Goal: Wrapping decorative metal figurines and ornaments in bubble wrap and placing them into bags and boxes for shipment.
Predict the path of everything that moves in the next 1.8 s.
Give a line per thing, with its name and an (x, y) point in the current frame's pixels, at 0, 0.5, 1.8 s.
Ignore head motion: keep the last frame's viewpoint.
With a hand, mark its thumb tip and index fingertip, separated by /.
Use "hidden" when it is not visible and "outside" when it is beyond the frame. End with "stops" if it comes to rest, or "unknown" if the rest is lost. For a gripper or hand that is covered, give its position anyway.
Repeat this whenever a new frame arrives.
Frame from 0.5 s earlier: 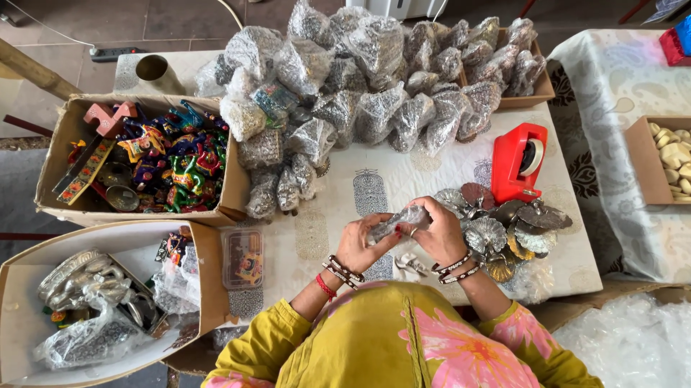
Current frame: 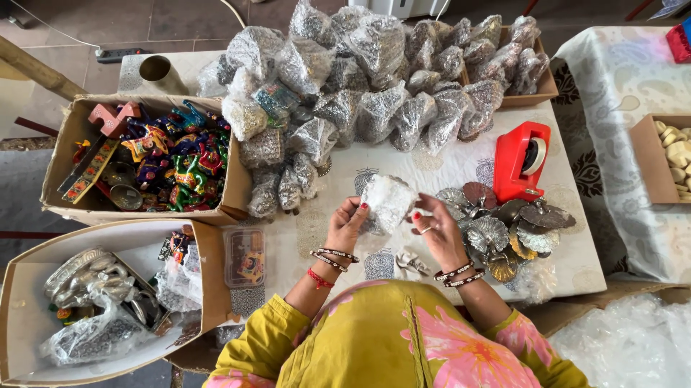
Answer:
small bubble-wrapped figurine: (387, 203) (395, 203) (336, 201)
left hand: (366, 209)/(369, 207) (376, 215)/(374, 209) (326, 206)/(323, 209)
right hand: (415, 216)/(419, 197) (401, 221)/(399, 210) (542, 190)/(546, 189)

